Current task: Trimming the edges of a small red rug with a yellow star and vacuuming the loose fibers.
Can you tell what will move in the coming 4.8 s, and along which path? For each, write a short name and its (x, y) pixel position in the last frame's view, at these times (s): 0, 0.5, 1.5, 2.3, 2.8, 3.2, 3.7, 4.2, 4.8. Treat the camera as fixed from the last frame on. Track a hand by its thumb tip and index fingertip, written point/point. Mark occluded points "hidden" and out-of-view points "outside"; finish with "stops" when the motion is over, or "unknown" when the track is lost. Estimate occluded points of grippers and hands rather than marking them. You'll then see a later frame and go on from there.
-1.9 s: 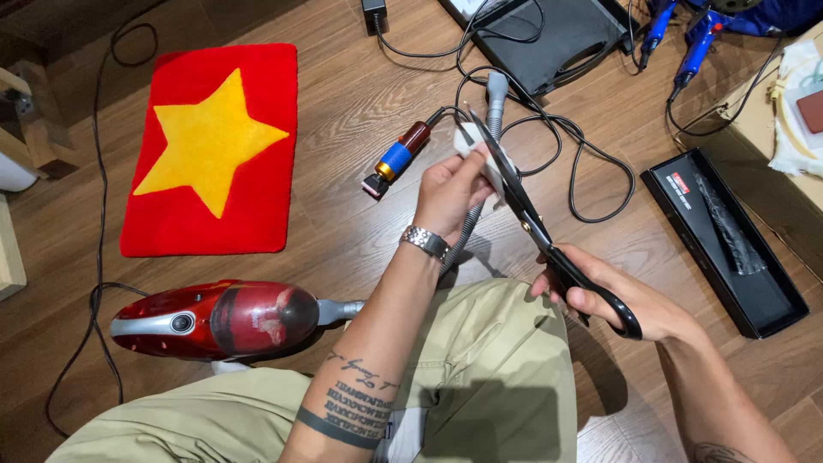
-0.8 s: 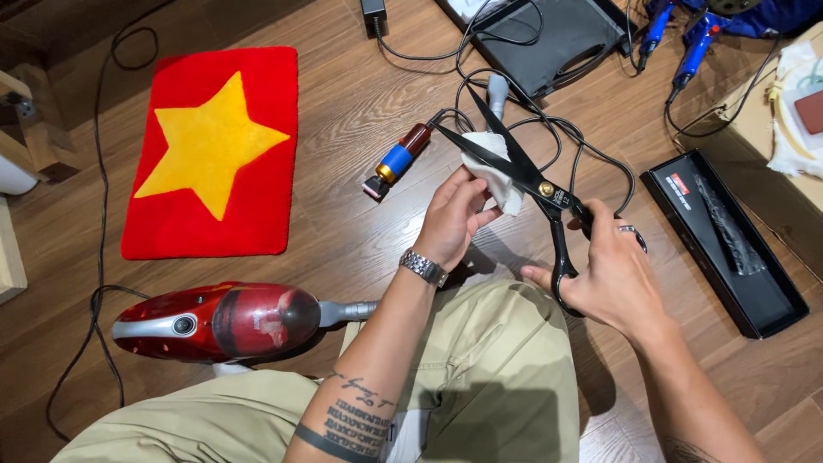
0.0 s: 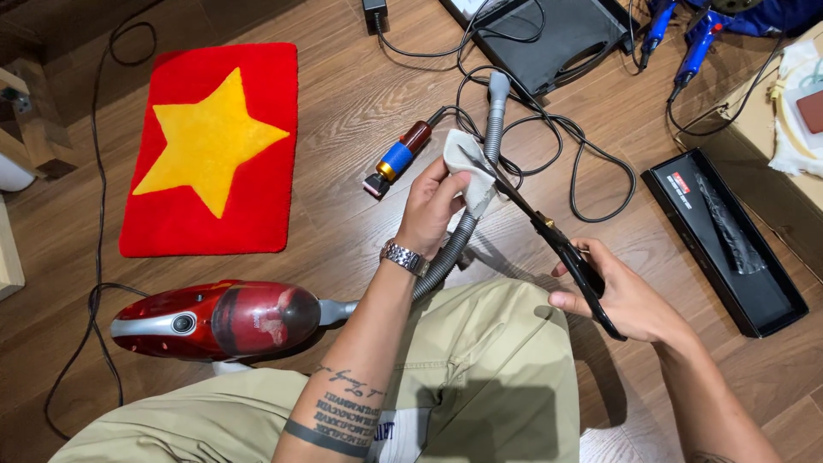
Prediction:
large black scissors: (543, 224) (593, 217) (695, 221) (754, 224) (688, 204) (688, 204) (688, 204) (688, 204) hidden
white wiping cloth: (469, 167) (443, 161) (464, 201) (472, 208) (417, 188) (354, 181) (343, 177) (462, 207) (449, 239)
electric trimmer with blue band: (397, 158) (397, 158) (397, 158) (397, 158) (397, 158) (397, 158) (397, 158) (397, 158) (442, 169)
left hand: (469, 177)/(474, 156) (424, 164)/(433, 157) (463, 182)/(446, 165) (461, 203)/(462, 187) (396, 182)/(397, 166) (323, 171)/(334, 147) (315, 175)/(311, 146) (244, 252)/(235, 286) (265, 243)/(269, 222)
right hand: (555, 303)/(563, 255) (566, 293)/(614, 233) (672, 284)/(715, 258) (706, 252)/(744, 220) (408, 194)/(412, 180) (358, 166)/(338, 149) (332, 169)/(332, 156) (454, 203)/(452, 195) (433, 163)/(460, 177)

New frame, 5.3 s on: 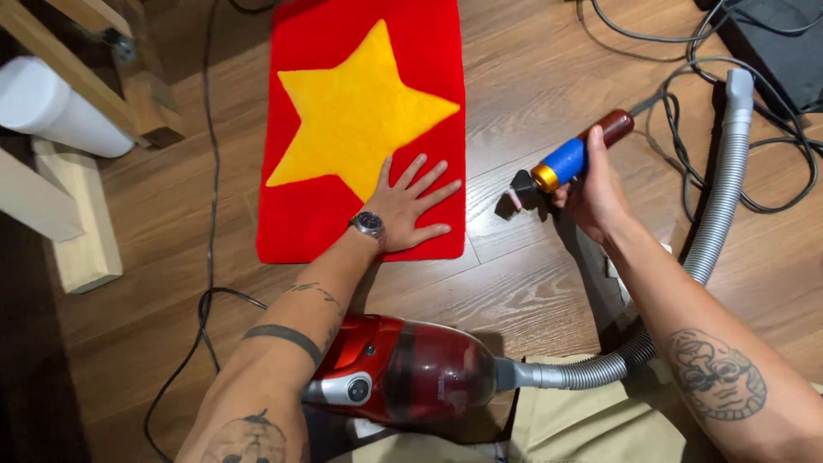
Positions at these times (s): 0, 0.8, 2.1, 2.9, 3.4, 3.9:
electric trimmer with blue band: (568, 159) (544, 141) (522, 116) (521, 122) (522, 120) (522, 129)
left hand: (449, 227)/(457, 187) (481, 183)/(473, 144) (471, 176)/(468, 142) (469, 176)/(471, 143) unknown
right hand: (593, 127)/(572, 152) (565, 108)/(551, 134) (513, 108)/(518, 117) (505, 115)/(514, 122) (510, 109)/(518, 118) (510, 123)/(519, 129)

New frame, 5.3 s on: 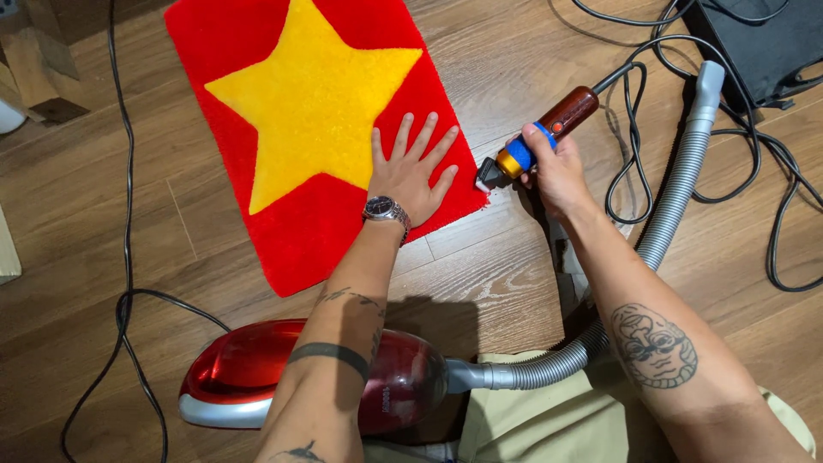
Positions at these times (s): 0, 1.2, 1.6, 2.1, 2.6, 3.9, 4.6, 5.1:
electric trimmer with blue band: (535, 141) (558, 145) (551, 147) (548, 154) (559, 157) (578, 159) (568, 158) (561, 166)
left hand: (452, 168)/(454, 131) (455, 158)/(451, 121) (454, 157)/(451, 120) (454, 156)/(452, 120) (456, 156)/(452, 119) (456, 150)/(450, 114) stops
right hand: (528, 123)/(527, 134) (561, 123)/(559, 135) (550, 128)/(551, 139) (549, 138)/(550, 148) (562, 135)/(563, 149) (588, 135)/(582, 153) (575, 139)/(573, 156) (567, 145)/(564, 164)

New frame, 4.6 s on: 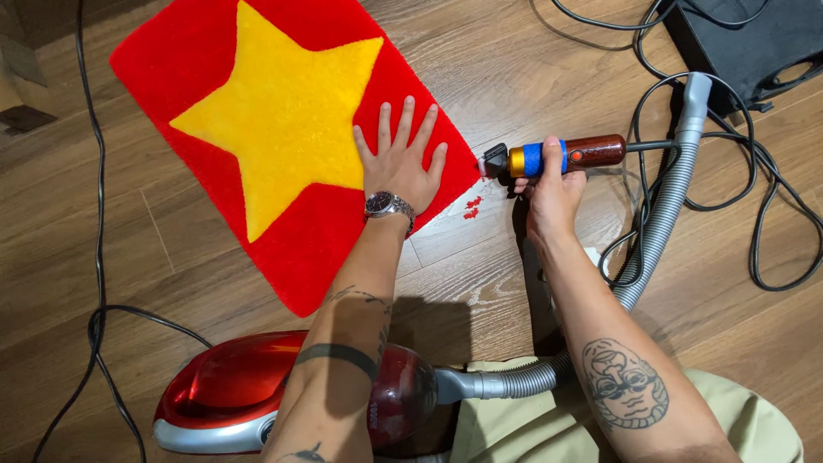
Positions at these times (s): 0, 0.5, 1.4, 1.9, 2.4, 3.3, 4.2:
electric trimmer with blue band: (549, 157) (542, 165) (556, 154) (551, 143) (544, 142) (530, 151) (558, 143)
left hand: (439, 147)/(433, 110) (439, 146)/(432, 109) (439, 144)/(432, 108) (443, 144)/(435, 107) (443, 144)/(434, 107) (431, 140)/(433, 107) (433, 172)/(431, 127)
right hand: (556, 138)/(553, 155) (548, 144)/(545, 163) (556, 131)/(560, 147) (540, 128)/(557, 139) (530, 127)/(549, 141) (517, 138)/(539, 147) (542, 131)/(567, 139)

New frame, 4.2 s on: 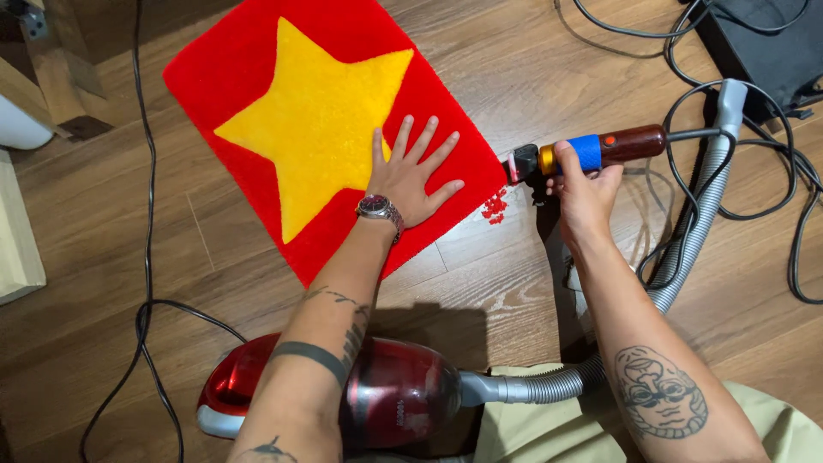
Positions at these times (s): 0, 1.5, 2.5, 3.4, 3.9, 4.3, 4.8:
electric trimmer with blue band: (584, 153) (563, 164) (564, 156) (538, 168) (516, 184) (556, 163) (535, 163)
right hand: (567, 142)/(593, 149) (546, 161)/(570, 159) (543, 152)/(572, 152) (516, 164)/(549, 163) (493, 182)/(525, 177) (533, 157)/(570, 156) (515, 157)/(550, 155)

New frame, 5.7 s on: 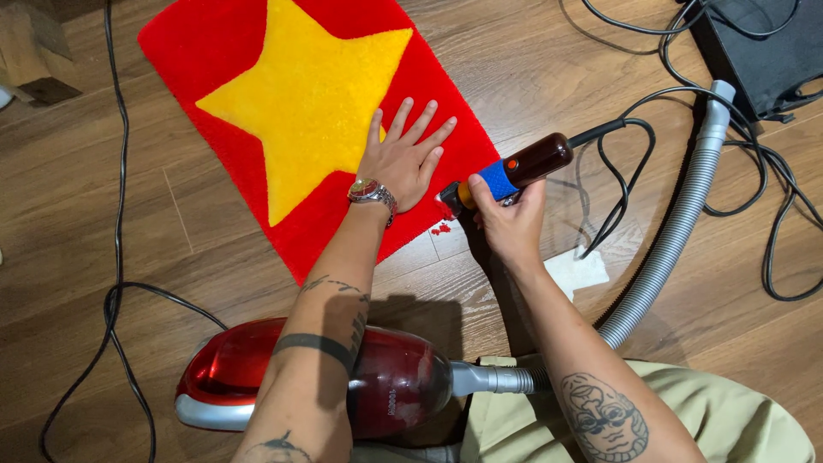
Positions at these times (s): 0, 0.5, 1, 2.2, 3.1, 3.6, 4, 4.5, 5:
electric trimmer with blue band: (502, 177) (533, 166) (561, 158) (548, 156) (581, 139) (569, 136) (573, 134) (561, 143) (580, 133)
right hand: (477, 176)/(509, 171) (511, 169)/(544, 162) (549, 152)/(568, 157) (532, 152)/(556, 151) (566, 126)/(590, 132) (551, 128)/(577, 127) (558, 128)/(580, 126) (549, 138)/(567, 136) (567, 123)/(589, 125)

